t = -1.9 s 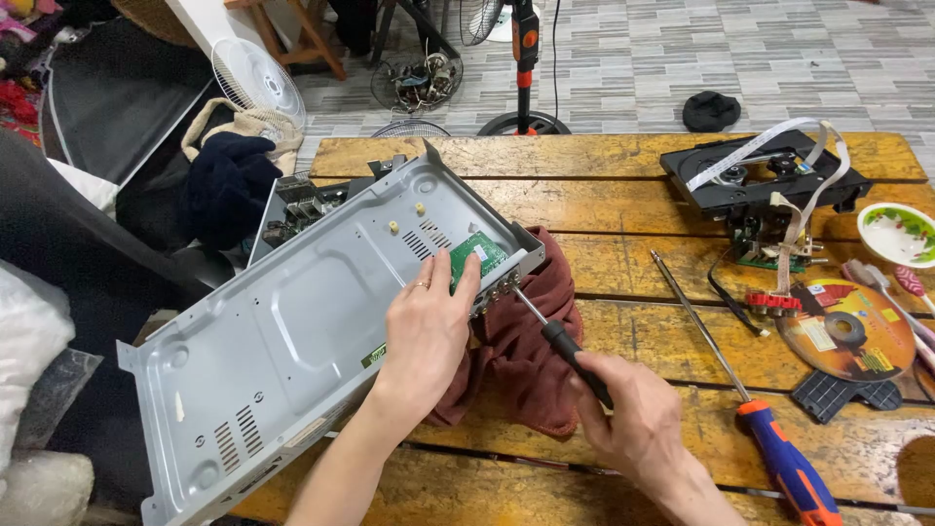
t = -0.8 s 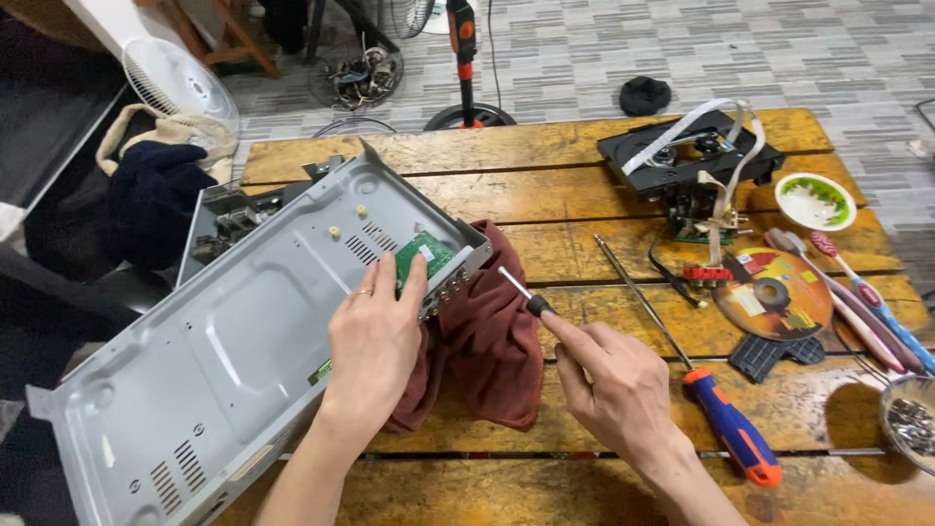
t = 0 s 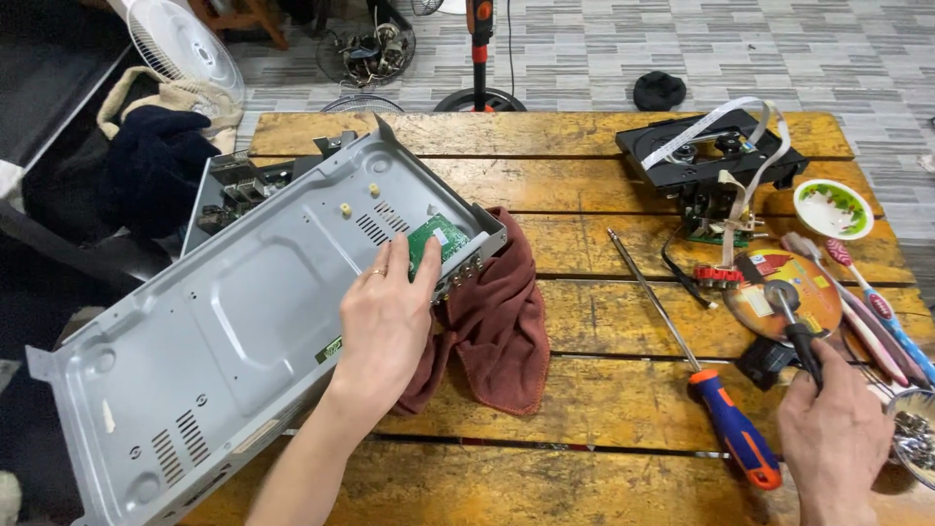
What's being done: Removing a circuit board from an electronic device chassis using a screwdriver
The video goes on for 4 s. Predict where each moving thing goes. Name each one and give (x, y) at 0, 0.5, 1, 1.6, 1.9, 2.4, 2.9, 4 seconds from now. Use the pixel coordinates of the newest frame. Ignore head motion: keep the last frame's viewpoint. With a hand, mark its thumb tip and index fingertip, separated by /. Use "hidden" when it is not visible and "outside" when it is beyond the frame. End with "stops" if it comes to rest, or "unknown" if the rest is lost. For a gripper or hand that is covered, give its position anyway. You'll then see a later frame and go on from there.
black-handled screwdriver: (799, 339) (733, 344) stops
long blue and orange screwdriver: (692, 362) (692, 362) (664, 386) (607, 417) (604, 416) (603, 416) (601, 424) (612, 427)
right hand: (805, 379)/(819, 344) (672, 385)/(705, 349) (663, 426)/(666, 389) (623, 453)/(612, 398) (620, 449)/(606, 397) (619, 449)/(607, 396) (633, 444)/(594, 414) (640, 450)/(607, 421)

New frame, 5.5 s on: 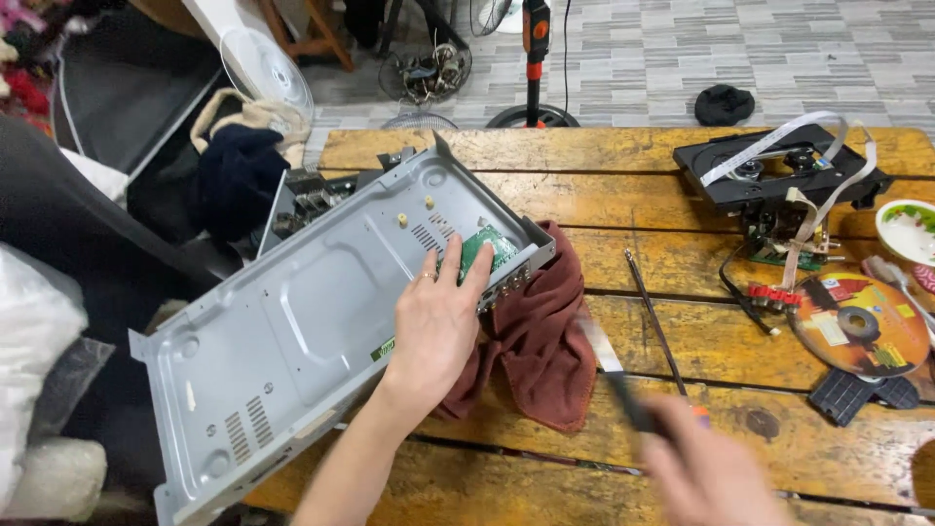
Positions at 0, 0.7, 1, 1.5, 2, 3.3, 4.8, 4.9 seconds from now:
black-handled screwdriver: (621, 387) (554, 348) (550, 347) (549, 346) (549, 346) stops
left hand: (449, 303)/(484, 246) (446, 304)/(484, 246) (447, 305)/(483, 245) (448, 304)/(484, 245) (447, 304)/(483, 246) (444, 309)/(482, 248) (462, 326)/(464, 243) (462, 325)/(464, 243)
right hand: (641, 440)/(636, 413) (577, 385)/(577, 383) (572, 384)/(572, 377) (571, 384)/(572, 378) (571, 386)/(570, 378) (556, 400)/(575, 371) (569, 397)/(570, 393) (558, 395)/(561, 381)

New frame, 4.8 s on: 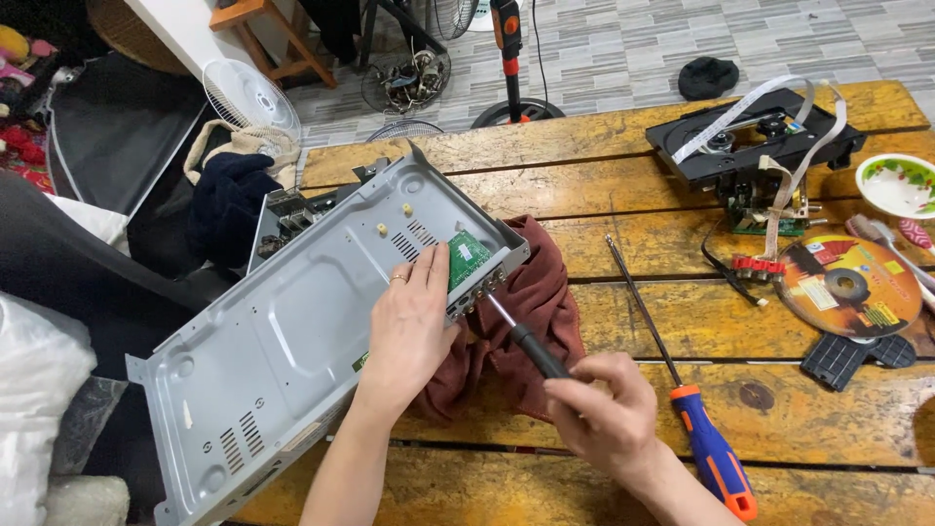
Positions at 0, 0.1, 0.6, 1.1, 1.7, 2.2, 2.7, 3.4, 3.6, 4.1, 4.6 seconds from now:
black-handled screwdriver: (530, 346) (528, 345) (529, 345) (533, 340) (527, 347) (538, 353) (658, 314) (759, 344) (754, 348) (754, 347) (766, 347)
left hand: (449, 327)/(440, 246) (449, 327)/(440, 246) (450, 328)/(441, 246) (452, 327)/(439, 247) (468, 325)/(440, 247) (471, 327)/(440, 248) (482, 316)/(450, 246) (480, 312)/(456, 246) (471, 320)/(456, 248) (443, 320)/(460, 244) (454, 316)/(467, 242)
right hand: (556, 387)/(555, 383) (543, 387)/(544, 373) (546, 397)/(543, 368) (556, 377)/(545, 368) (542, 387)/(534, 383) (545, 388)/(537, 380) (664, 348)/(675, 324) (766, 394)/(765, 360) (759, 393)/(757, 368) (768, 386)/(768, 368) (676, 429)/(709, 397)

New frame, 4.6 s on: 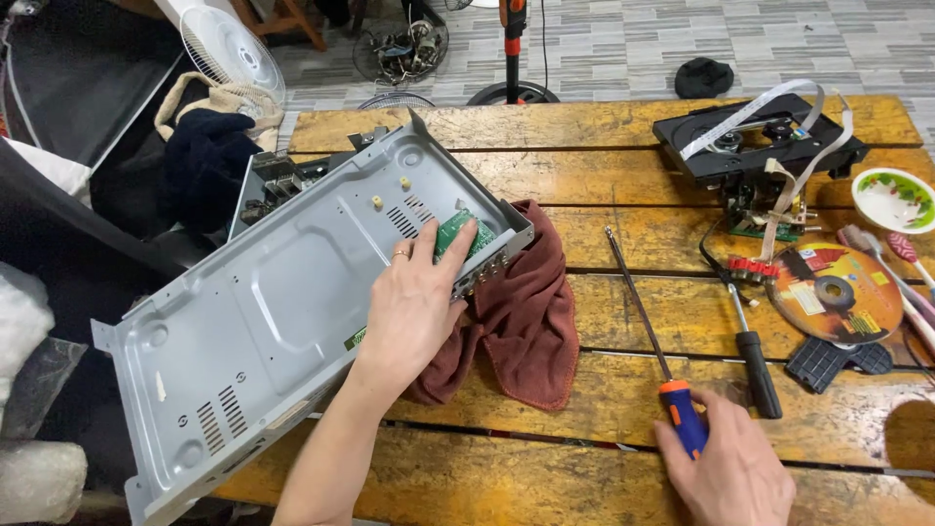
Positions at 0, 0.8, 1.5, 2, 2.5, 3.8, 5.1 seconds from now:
long blue and orange screwdriver: (666, 373) (630, 430) (614, 424) (614, 423) (612, 423) (601, 434) (601, 429)
left hand: (448, 299)/(469, 223) (458, 299)/(470, 220) (441, 295)/(469, 221) (432, 293)/(469, 221) (426, 290)/(469, 220) (466, 298)/(469, 220) (431, 279)/(483, 216)
right hand: (660, 424)/(694, 395) (676, 499)/(663, 454) (654, 492)/(647, 447) (655, 491)/(644, 447) (650, 492)/(641, 447) (639, 491)/(615, 465) (639, 492)/(620, 458)

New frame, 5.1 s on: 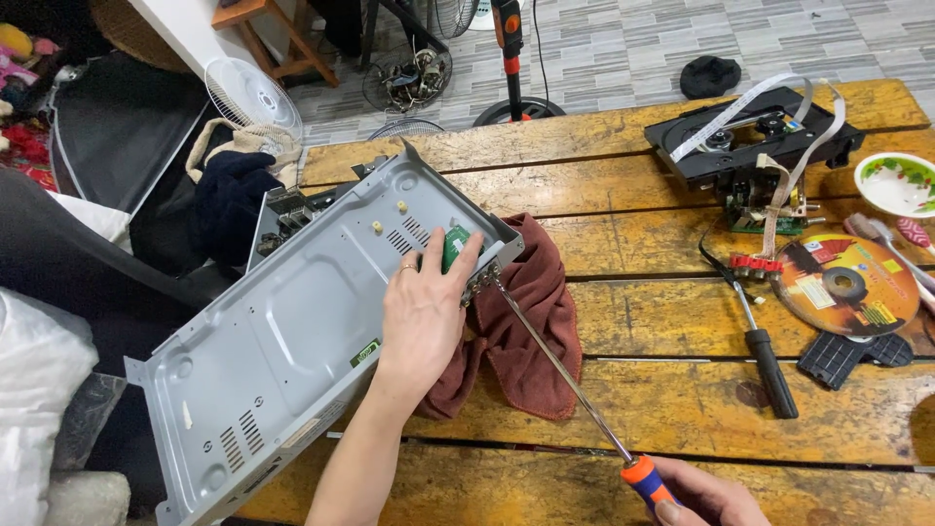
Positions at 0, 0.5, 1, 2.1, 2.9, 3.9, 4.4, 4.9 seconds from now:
long blue and orange screwdriver: (611, 437) (609, 435) (644, 426) (634, 420) (659, 412) (667, 387) (667, 394) (603, 445)
left hand: (428, 298)/(473, 234) (431, 298)/(474, 235) (431, 298)/(475, 237) (479, 302)/(472, 232) (445, 269)/(428, 230) (469, 314)/(431, 229) (428, 261)/(405, 227) (426, 258)/(400, 219)
right hand: (654, 501)/(635, 466) (653, 499)/(634, 467) (711, 459)/(648, 474) (676, 477)/(656, 431) (686, 458)/(692, 424) (676, 435)/(689, 377) (685, 435)/(695, 404) (626, 474)/(602, 437)

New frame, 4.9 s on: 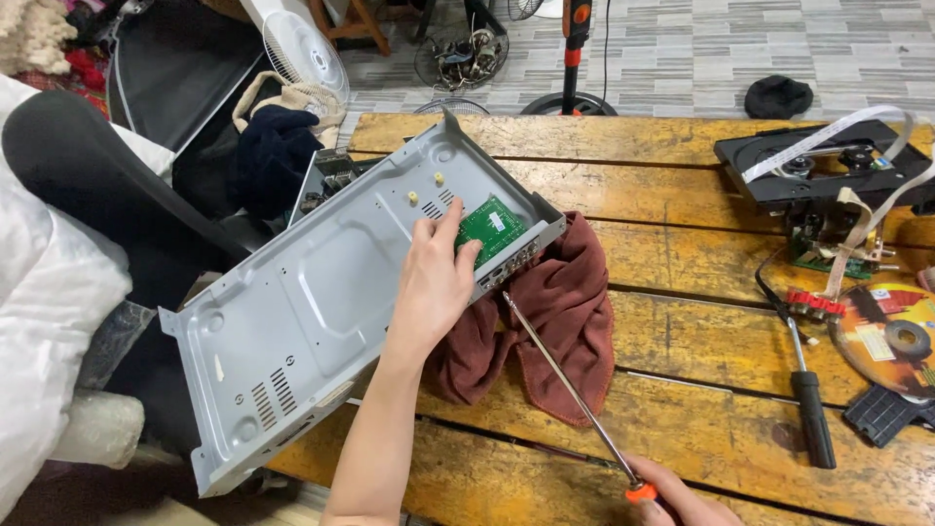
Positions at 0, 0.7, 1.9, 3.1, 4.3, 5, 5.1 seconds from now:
long blue and orange screwdriver: (621, 462) (602, 450) (619, 432) (629, 412) (631, 401) (691, 386) (691, 386)
left hand: (476, 243)/(454, 200) (476, 244)/(451, 199) (479, 234)/(449, 192) (479, 239)/(457, 193) (467, 283)/(483, 231) (485, 282)/(470, 214) (481, 289)/(466, 208)
right hand: (642, 496)/(621, 453) (628, 489)/(606, 444) (637, 482)/(654, 442) (643, 445)/(633, 415) (631, 445)/(605, 426) (667, 406)/(701, 397) (667, 405)/(705, 390)

